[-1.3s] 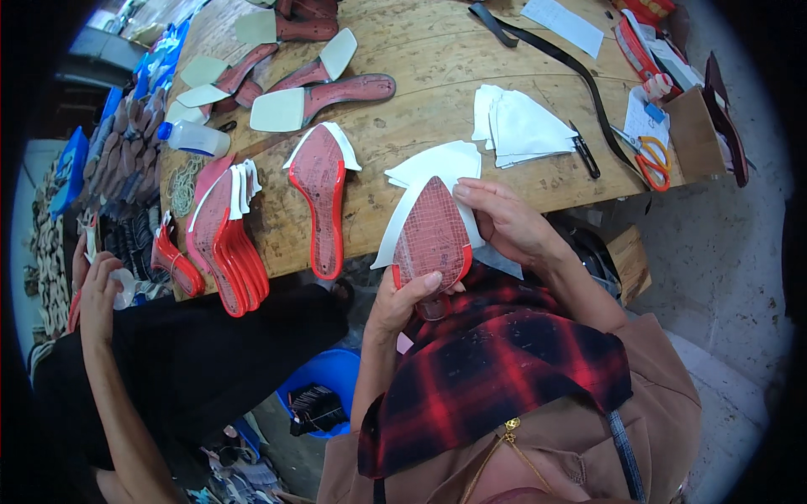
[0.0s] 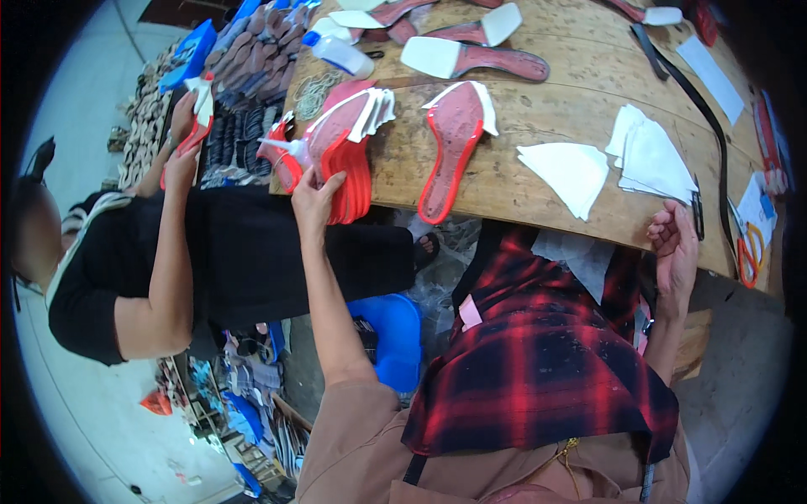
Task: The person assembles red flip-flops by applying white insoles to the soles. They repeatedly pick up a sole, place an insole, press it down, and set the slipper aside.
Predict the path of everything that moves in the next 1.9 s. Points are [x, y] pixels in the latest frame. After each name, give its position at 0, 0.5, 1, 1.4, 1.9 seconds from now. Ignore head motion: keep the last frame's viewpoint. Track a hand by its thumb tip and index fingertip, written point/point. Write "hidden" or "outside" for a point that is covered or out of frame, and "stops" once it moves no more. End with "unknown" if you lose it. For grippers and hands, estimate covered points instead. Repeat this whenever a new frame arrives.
left hand: [337, 178]/[322, 168] [547, 227]/[525, 172] [567, 214]/[541, 170] [561, 225]/[540, 187] [551, 211]/[540, 179]
right hand: [679, 209]/[664, 204] [724, 191]/[710, 185] [683, 18]/[703, 23] unknown

